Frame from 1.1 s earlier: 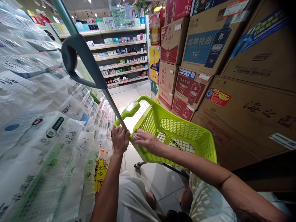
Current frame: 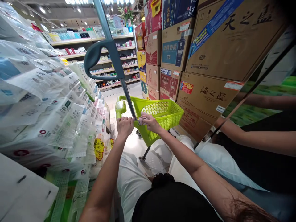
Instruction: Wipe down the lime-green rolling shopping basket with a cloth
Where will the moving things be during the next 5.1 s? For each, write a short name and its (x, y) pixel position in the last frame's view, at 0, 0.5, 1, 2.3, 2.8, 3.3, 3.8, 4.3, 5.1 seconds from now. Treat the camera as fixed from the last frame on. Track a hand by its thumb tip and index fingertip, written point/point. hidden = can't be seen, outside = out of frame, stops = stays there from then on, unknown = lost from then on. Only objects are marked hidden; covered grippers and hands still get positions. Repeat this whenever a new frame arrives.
lime-green rolling shopping basket: (155, 117) (153, 116) (152, 115) (142, 114) (141, 114) (141, 117) (143, 114) (145, 116) (142, 117)
small pale purple cloth: (141, 120) (136, 112) (141, 108) (152, 126) (157, 123) (159, 121) (147, 121) (162, 118) (154, 119)
left hand: (133, 118)/(132, 123) (125, 117)/(128, 118) (133, 121)/(136, 121) (131, 116)/(133, 121) (139, 117)/(140, 119) (132, 111)/(132, 115) (138, 110)/(137, 117) (140, 109)/(138, 115) (139, 113)/(137, 116)
right hand: (146, 123)/(141, 125) (136, 118)/(131, 115) (141, 116)/(136, 113) (150, 129)/(153, 121) (155, 128)/(158, 118) (160, 127)/(154, 122) (147, 127)/(145, 124) (165, 122)/(159, 116) (157, 123)/(155, 119)

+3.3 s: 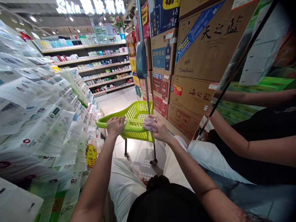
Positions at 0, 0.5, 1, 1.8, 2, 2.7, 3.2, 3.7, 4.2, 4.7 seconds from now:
small pale purple cloth: (149, 124) (138, 125) (153, 121) (146, 122) (153, 123) (148, 118) (143, 122) (152, 121) (162, 117) (158, 126)
left hand: (124, 116)/(124, 119) (129, 114)/(129, 121) (131, 113)/(130, 119) (130, 117)/(130, 121) (130, 117)/(129, 121) (129, 118)/(126, 122) (129, 118)/(126, 122) (130, 117)/(127, 121) stops
right hand: (151, 130)/(145, 125) (139, 130)/(137, 128) (156, 125)/(150, 119) (149, 125)/(146, 122) (147, 124)/(148, 124) (146, 126)/(141, 122) (148, 126)/(144, 123) (152, 123)/(148, 119) (162, 112)/(160, 110) (162, 124)/(159, 121)

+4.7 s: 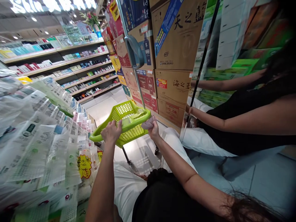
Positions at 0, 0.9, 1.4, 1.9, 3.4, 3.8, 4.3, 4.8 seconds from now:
small pale purple cloth: (148, 124) (147, 113) (131, 113) (136, 113) (134, 120) (138, 116) (132, 122) (132, 112)
left hand: (120, 121)/(117, 125) (119, 122)/(118, 129) (117, 122)/(117, 131) (118, 122)/(117, 131) (122, 122)/(121, 130) (122, 122)/(122, 130) (122, 121)/(121, 129) (123, 120)/(123, 128)
right hand: (151, 120)/(149, 118) (145, 110)/(143, 108) (132, 121)/(129, 118) (133, 123)/(130, 117) (121, 118)/(122, 120) (127, 112)/(131, 114) (124, 120)/(125, 121) (131, 117)/(129, 115)

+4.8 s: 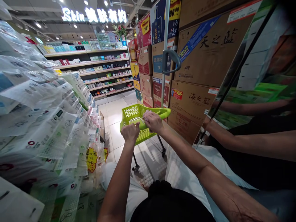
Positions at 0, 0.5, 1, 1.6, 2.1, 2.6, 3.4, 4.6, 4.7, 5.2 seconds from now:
lime-green rolling shopping basket: (140, 123) (141, 120) (140, 120) (138, 123) (136, 125) (133, 126) stops
small pale purple cloth: (147, 115) (155, 115) (164, 115) (160, 116) (161, 112) (151, 120) (156, 127) (155, 117) (155, 115) (153, 115)
left hand: (138, 121)/(135, 129) (141, 120)/(136, 128) (148, 120)/(143, 128) (139, 123)/(141, 132) (142, 124)/(144, 133) (138, 123)/(141, 131) (135, 123)/(141, 130) (137, 123)/(143, 130) stops
right hand: (145, 119)/(143, 117) (150, 122)/(150, 114) (163, 112)/(167, 110) (162, 113)/(164, 111) (157, 113)/(155, 110) (148, 123)/(146, 125) (145, 124)/(147, 127) (155, 121)/(151, 122) (153, 119)/(152, 120) (150, 122)/(152, 123)

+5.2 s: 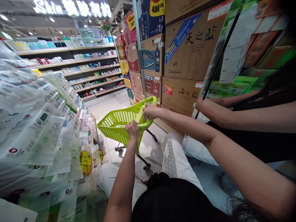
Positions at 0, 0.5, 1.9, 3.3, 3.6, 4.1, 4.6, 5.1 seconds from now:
lime-green rolling shopping basket: (126, 124) (127, 122) (126, 125) (127, 128) stops
small pale purple cloth: (146, 112) (146, 120) (158, 118) (148, 120) (153, 117) (154, 120) (150, 128) (148, 131)
left hand: (133, 121)/(139, 126) (132, 120)/(138, 126) (137, 123)/(138, 124) (137, 126)/(135, 131) (137, 126)/(137, 130) stops
right hand: (143, 119)/(145, 119) (148, 128)/(142, 121) (151, 117)/(157, 112) (148, 128)/(144, 122) (150, 126)/(148, 119) (152, 126)/(149, 120) (149, 133)/(148, 125) (149, 137)/(145, 132)

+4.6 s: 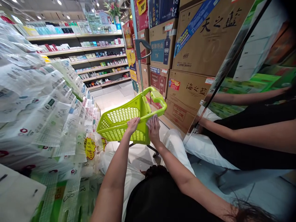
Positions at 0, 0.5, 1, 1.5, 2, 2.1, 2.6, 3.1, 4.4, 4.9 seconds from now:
small pale purple cloth: (152, 121) (149, 124) (150, 127) (148, 129) (158, 116) (166, 104) (163, 104) (155, 98) hidden hidden
right hand: (150, 127)/(150, 119) (150, 131)/(146, 126) (150, 131)/(147, 128) (150, 132)/(146, 127) (158, 118)/(156, 113) (162, 111)/(162, 105) (162, 107)/(161, 102) (156, 100)/(153, 99) unknown

